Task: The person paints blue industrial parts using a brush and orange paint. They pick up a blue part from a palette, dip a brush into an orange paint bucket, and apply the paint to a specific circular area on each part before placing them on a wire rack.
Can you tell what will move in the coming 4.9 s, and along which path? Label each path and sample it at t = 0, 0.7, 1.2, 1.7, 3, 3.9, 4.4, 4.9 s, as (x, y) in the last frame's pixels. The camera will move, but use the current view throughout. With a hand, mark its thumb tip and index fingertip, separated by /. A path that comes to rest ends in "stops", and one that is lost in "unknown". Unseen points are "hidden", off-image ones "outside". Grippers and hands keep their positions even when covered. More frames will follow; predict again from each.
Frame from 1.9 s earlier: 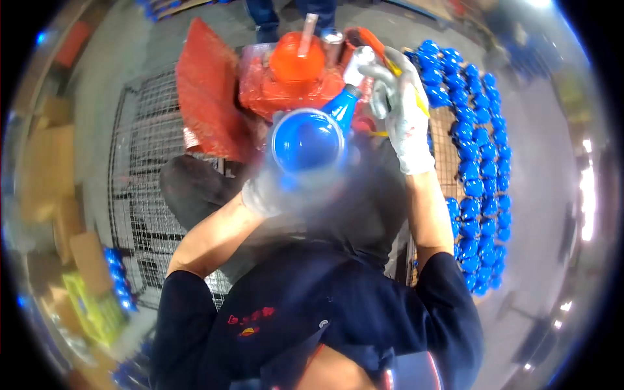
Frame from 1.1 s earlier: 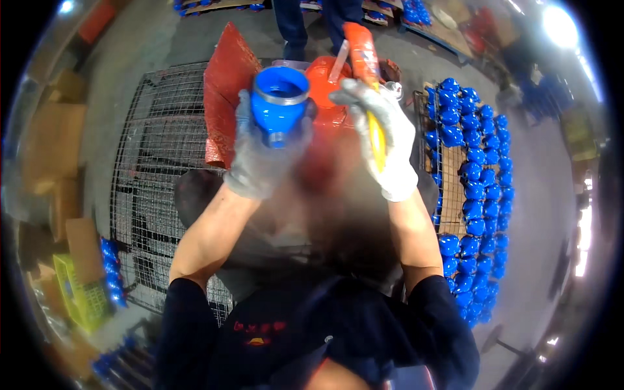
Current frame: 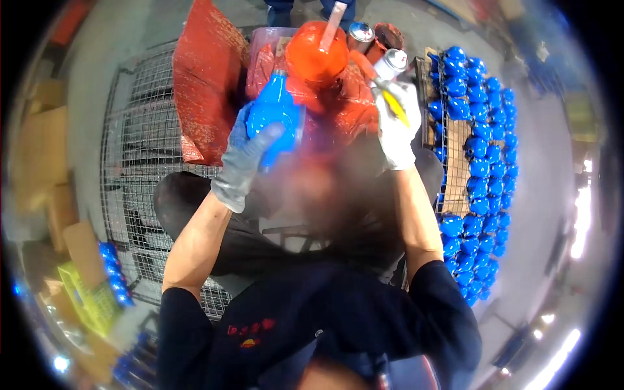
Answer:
yellow-handled paintbrush: (382, 90) (404, 127) (392, 136) (389, 92) (416, 99) (389, 174) (429, 139) (384, 101)
blue valve housing: (274, 122) (320, 180) (281, 173) (258, 89) (335, 160) (282, 125) (275, 129) (332, 183)
left hand: (274, 123)/(275, 104) (317, 198)/(323, 149) (264, 162)/(315, 159) (191, 104)/(274, 70) (325, 175)/(335, 145) (248, 120)/(298, 103) (240, 113)/(299, 109) (329, 205)/(336, 150)
right hand: (372, 95)/(378, 83) (388, 142)/(387, 124) (382, 144)/(387, 132) (385, 101)/(386, 90) (406, 102)/(406, 87) (375, 187)/(387, 177) (414, 150)/(420, 139) (373, 116)/(373, 95)

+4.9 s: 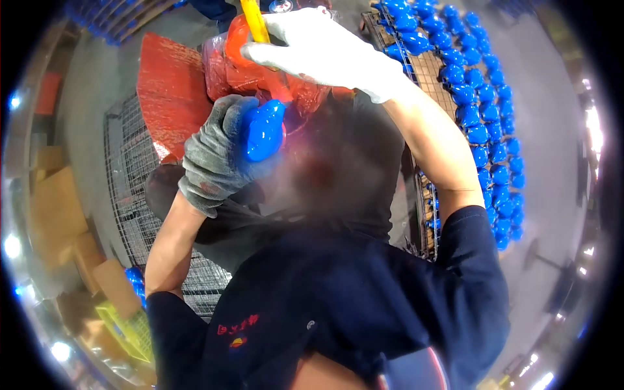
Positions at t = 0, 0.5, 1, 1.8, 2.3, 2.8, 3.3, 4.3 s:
yellow-handled paintbrush: (261, 41) (313, 76) (305, 61) (280, 102) (290, 82) (325, 74) (279, 75) (195, 89)
blue valve housing: (262, 131) (208, 130) (215, 104) (214, 103) (201, 96) (83, 160) (128, 241) (125, 261)
left hand: (272, 154)/(250, 100) (194, 116)/(241, 99) (214, 95)/(228, 85) (248, 101)/(219, 94) (193, 97)/(228, 80) (114, 151)/(107, 129) (148, 224)/(137, 229) (160, 249)/(143, 254)
right hand: (246, 54)/(260, 42) (302, 86)/(300, 75) (299, 73)/(292, 54) (272, 112)/(268, 95) (288, 96)/(284, 82) (307, 76)/(305, 66) (269, 66)/(267, 55) (193, 90)/(184, 82)

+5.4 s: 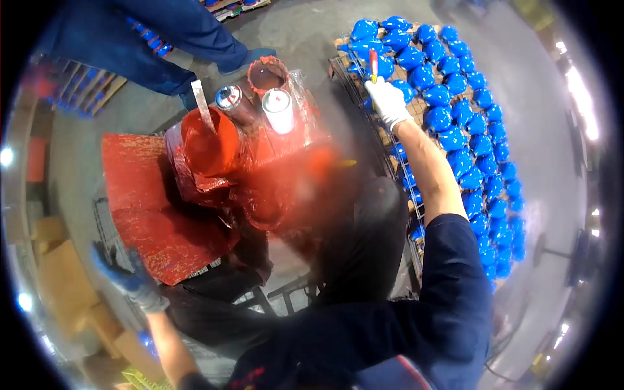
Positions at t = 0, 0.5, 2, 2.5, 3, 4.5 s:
yellow-handled paintbrush: (373, 72) (363, 154) (269, 328) (252, 254) (243, 155) (240, 291)
blue valve housing: (382, 66) (255, 310) (220, 379) (192, 374) (111, 308) (227, 353)
left hand: (125, 250)/(94, 248) (214, 234)/(255, 193) (232, 362)/(222, 310) (207, 330)/(222, 326) (105, 273)/(123, 227) (243, 296)/(206, 300)
right hand: (375, 91)/(373, 88) (322, 202)/(341, 172) (263, 329)/(252, 329) (255, 260)/(254, 251) (247, 158)/(235, 156) (230, 312)/(227, 286)

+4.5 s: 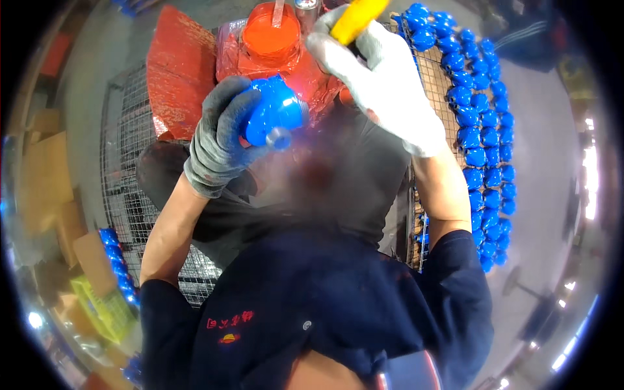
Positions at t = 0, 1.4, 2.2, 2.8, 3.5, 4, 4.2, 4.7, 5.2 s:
yellow-handled paintbrush: (341, 34) (363, 26) (337, 65) (367, 56) (374, 77) (389, 59) (397, 36) outside outside
blue valve housing: (272, 113) (235, 118) (244, 138) (218, 64) (187, 55) (127, 151) (124, 271) (193, 319) (164, 259)
left hand: (271, 136)/(255, 88) (237, 111)/(234, 78) (202, 111)/(255, 99) (164, 70)/(222, 44) (146, 76)/(172, 33) (78, 179)/(103, 124) (102, 296)/(104, 265) (185, 327)/(183, 313) (149, 269)/(154, 250)
right hand: (316, 52)/(319, 41) (357, 29)/(351, 15) (316, 79)/(310, 67) (368, 62)/(364, 49) (371, 84)/(371, 69) (377, 64)/(375, 53) (371, 29)/(371, 30) outside outside

